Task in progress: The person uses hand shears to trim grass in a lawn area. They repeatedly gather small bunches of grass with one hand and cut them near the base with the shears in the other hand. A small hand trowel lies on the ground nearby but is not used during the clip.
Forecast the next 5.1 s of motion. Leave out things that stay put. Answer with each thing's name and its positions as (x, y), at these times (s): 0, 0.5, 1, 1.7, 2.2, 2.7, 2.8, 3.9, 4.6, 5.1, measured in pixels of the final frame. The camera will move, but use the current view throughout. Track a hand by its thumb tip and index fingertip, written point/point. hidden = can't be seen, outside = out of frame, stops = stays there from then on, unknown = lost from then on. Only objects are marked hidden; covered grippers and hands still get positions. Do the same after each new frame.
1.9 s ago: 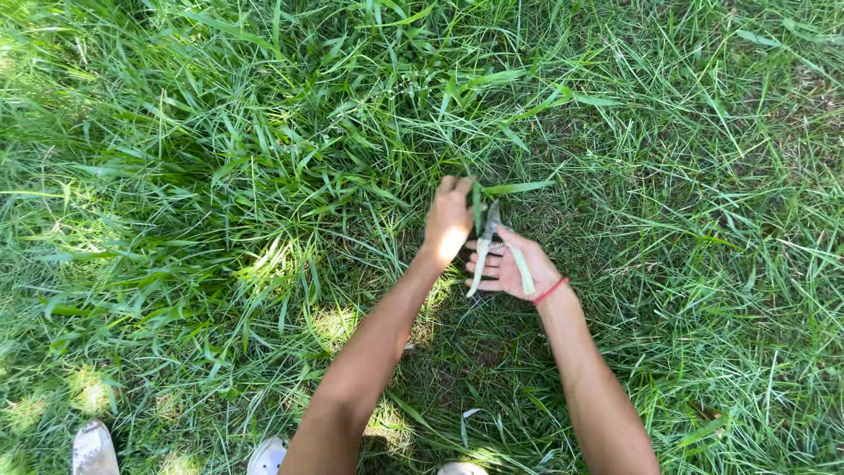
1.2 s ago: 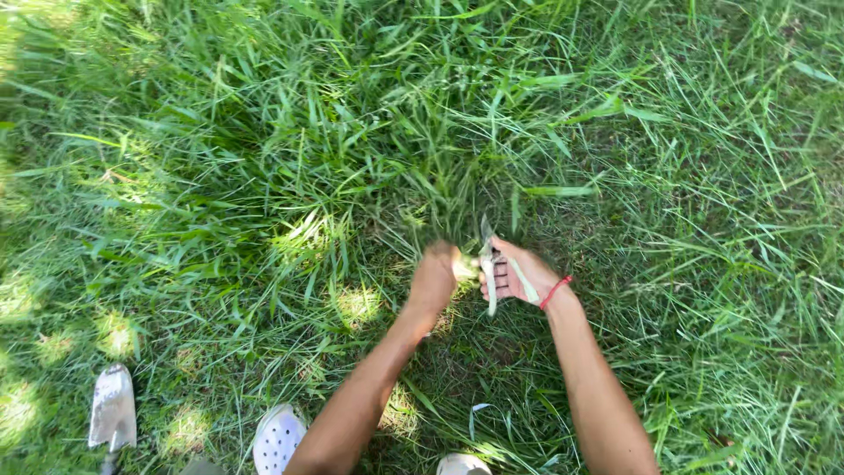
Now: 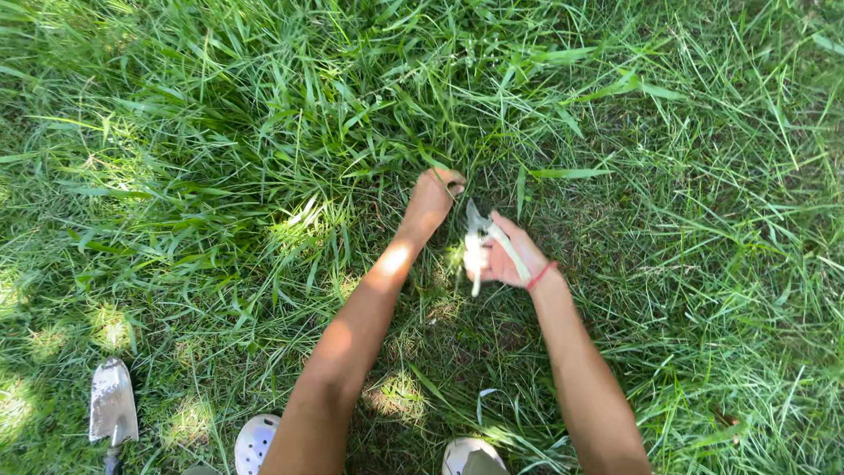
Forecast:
white-handled pruning shears: (484, 235) (471, 214) (459, 200) (480, 216) (499, 196) (497, 191) (512, 185) (477, 194) (542, 227) (499, 238)
left hand: (462, 189)/(463, 180) (449, 172)/(456, 169) (442, 168)/(449, 163) (467, 165)/(466, 154) (481, 148)/(479, 136) (484, 141)/(474, 126) (495, 147)/(485, 120) (450, 144)/(441, 128) (492, 251)/(495, 236) (480, 267)/(466, 251)
right hand: (494, 211)/(469, 236) (479, 190)/(465, 223) (470, 173)/(447, 198) (500, 194)/(469, 216) (519, 170)/(481, 201) (523, 171)/(488, 199) (532, 163)/(488, 193) (482, 170)/(453, 196) (524, 215)/(518, 224) (489, 251)/(513, 232)

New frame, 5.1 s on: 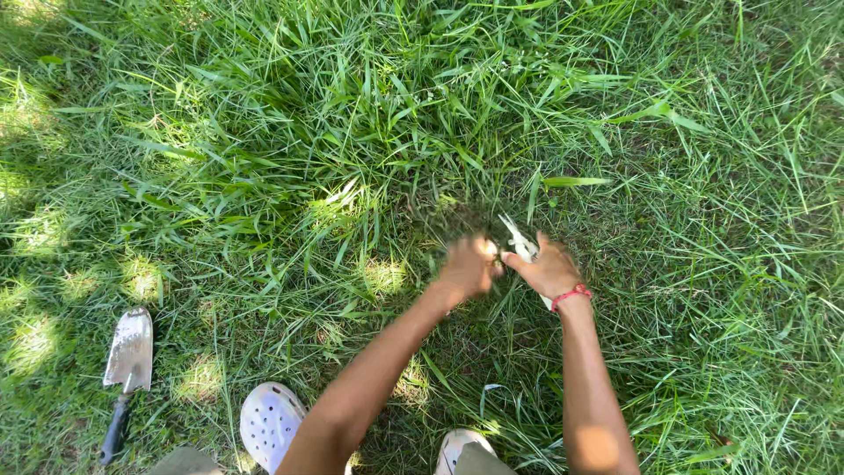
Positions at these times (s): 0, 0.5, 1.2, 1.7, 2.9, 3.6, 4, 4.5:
white-handled pruning shears: (524, 248) (516, 260) (542, 297) (564, 309) (544, 259) (508, 219) (507, 217) (491, 218)
left hand: (501, 274)/(489, 257) (458, 281)/(438, 284) (458, 233)/(466, 222) (577, 211)/(584, 217) (530, 240)/(534, 231) (515, 186)/(519, 176) (515, 174)/(515, 167) (509, 174)/(508, 169)
right hand: (511, 259)/(538, 244) (522, 266)/(496, 251) (547, 327)/(533, 291) (574, 311)/(551, 307) (571, 260)/(528, 260) (536, 218)/(486, 222) (527, 216)/(481, 218) (514, 205)/(470, 209)

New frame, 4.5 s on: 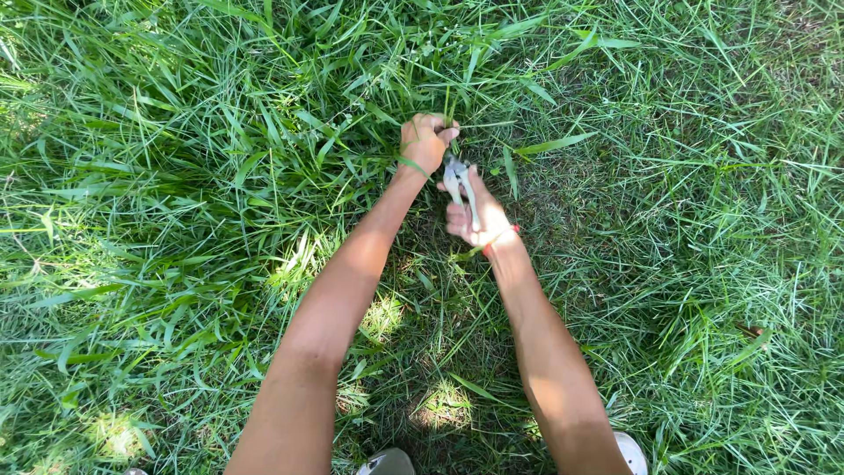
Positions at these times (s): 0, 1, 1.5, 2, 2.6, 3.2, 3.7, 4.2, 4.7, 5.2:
white-handled pruning shears: (458, 182) (506, 203) (505, 239) (428, 229) (429, 264) (372, 235) (394, 232) (385, 224) (367, 228) (378, 240)
left hand: (455, 132)/(453, 127) (497, 173)/(501, 162) (462, 213)/(455, 212) (336, 251)/(334, 236) (368, 232)/(361, 217) (341, 199)/(343, 197) (354, 188)/(354, 169) (331, 186)/(329, 187) (326, 193)/(326, 190) (310, 184)/(300, 173)
right hand: (474, 162)/(434, 181) (528, 194)/(483, 207) (529, 225)/(486, 247) (441, 218)/(424, 231) (438, 251)/(423, 279) (381, 218)/(365, 243) (401, 214)/(384, 241) (398, 207)/(382, 226) (376, 207)/(361, 239) (389, 225)/(376, 246)

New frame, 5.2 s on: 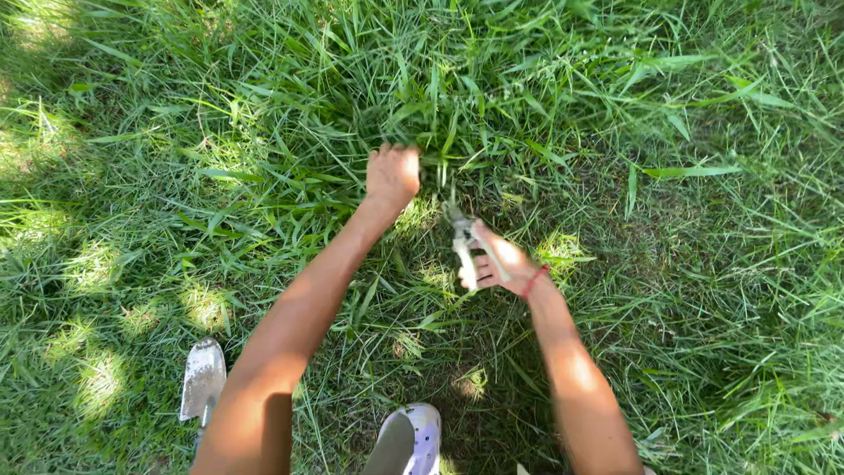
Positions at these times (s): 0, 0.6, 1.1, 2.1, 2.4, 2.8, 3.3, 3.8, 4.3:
white-handled pruning shears: (464, 236) (450, 215) (468, 241) (427, 225) (443, 253) (421, 235) (428, 233) (448, 230) (432, 211)
left hand: (416, 170)/(410, 158) (420, 180)/(420, 176) (407, 187)/(403, 179) (400, 205)/(397, 204) (375, 202)/(372, 204) (396, 202)/(390, 194) (377, 194)/(370, 189) (402, 178)/(415, 162) (403, 171)/(403, 167)
right hand: (481, 224)/(459, 242) (459, 183)/(445, 209) (484, 226)/(461, 252) (440, 207)/(419, 233) (450, 237)/(434, 269) (420, 213)/(409, 244) (438, 217)/(428, 244) (458, 212)/(439, 238) (441, 185)/(422, 221)

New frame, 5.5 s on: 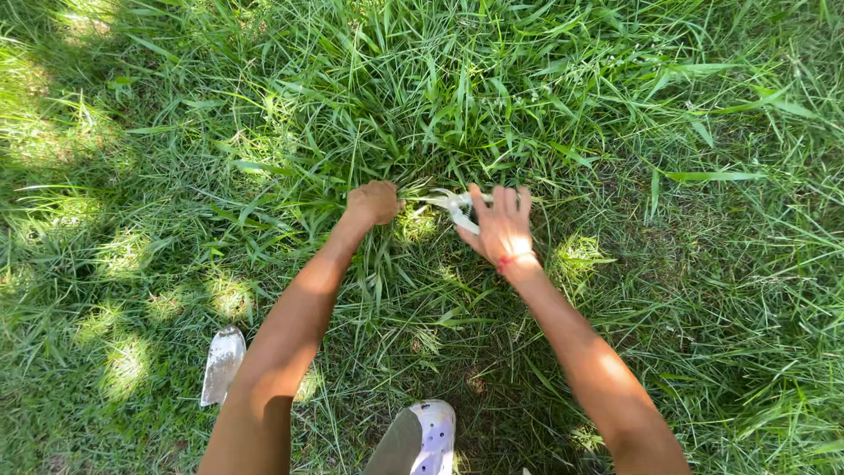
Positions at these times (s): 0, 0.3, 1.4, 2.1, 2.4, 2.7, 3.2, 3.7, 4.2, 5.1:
white-handled pruning shears: (458, 207) (428, 211) (428, 223) (447, 216) (545, 224) (521, 240) (494, 246) (522, 234) (572, 217) (564, 211)
bunch of cut grass: hidden hidden hidden (418, 180) (431, 178) (459, 204) (477, 217) (480, 202) (486, 227) (552, 275)
left hand: (403, 200)/(387, 190) (390, 197)/(391, 195) (399, 201)/(390, 197) (411, 190)/(396, 188) (436, 199)/(409, 189) (450, 234)/(441, 219) (475, 232)/(471, 224) (487, 218)/(479, 214) (481, 236)/(485, 230) (583, 313)/(582, 296)
right hand: (456, 230)/(473, 187) (431, 229)/(441, 201) (433, 242)/(443, 211) (449, 237)/(461, 203) (554, 252)/(548, 199) (525, 268)/(522, 218) (498, 269)/(501, 238) (531, 261)/(534, 217) (570, 248)/(577, 213) (565, 231)/(566, 193)

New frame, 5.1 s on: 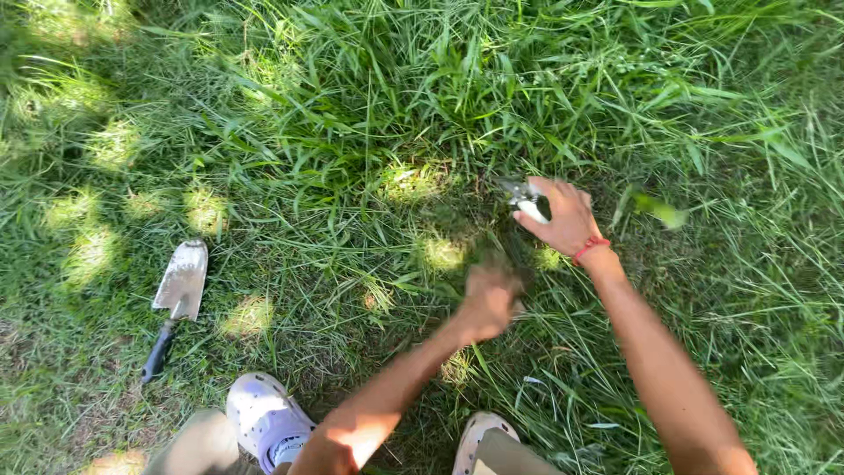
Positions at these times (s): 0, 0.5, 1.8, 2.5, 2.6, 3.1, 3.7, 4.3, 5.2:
white-handled pruning shears: (525, 199) (502, 219) (389, 180) (410, 181) (424, 181) (382, 200) (388, 172) (392, 165) (420, 168)
left hand: (516, 305)/(521, 289) (446, 218)/(446, 216) (359, 166)/(359, 164) (362, 166)/(358, 166) (360, 162)/(358, 162) (353, 152)/(353, 155) (364, 132)/(362, 133) (375, 142)/(373, 134) (382, 127)/(368, 119)
right hand: (520, 219)/(532, 182) (508, 244)/(506, 199) (396, 193)/(396, 167) (418, 196)/(421, 174) (435, 205)/(432, 166) (390, 216)/(386, 183) (393, 186)/(393, 162) (397, 182)/(402, 155) (425, 182)/(427, 156)

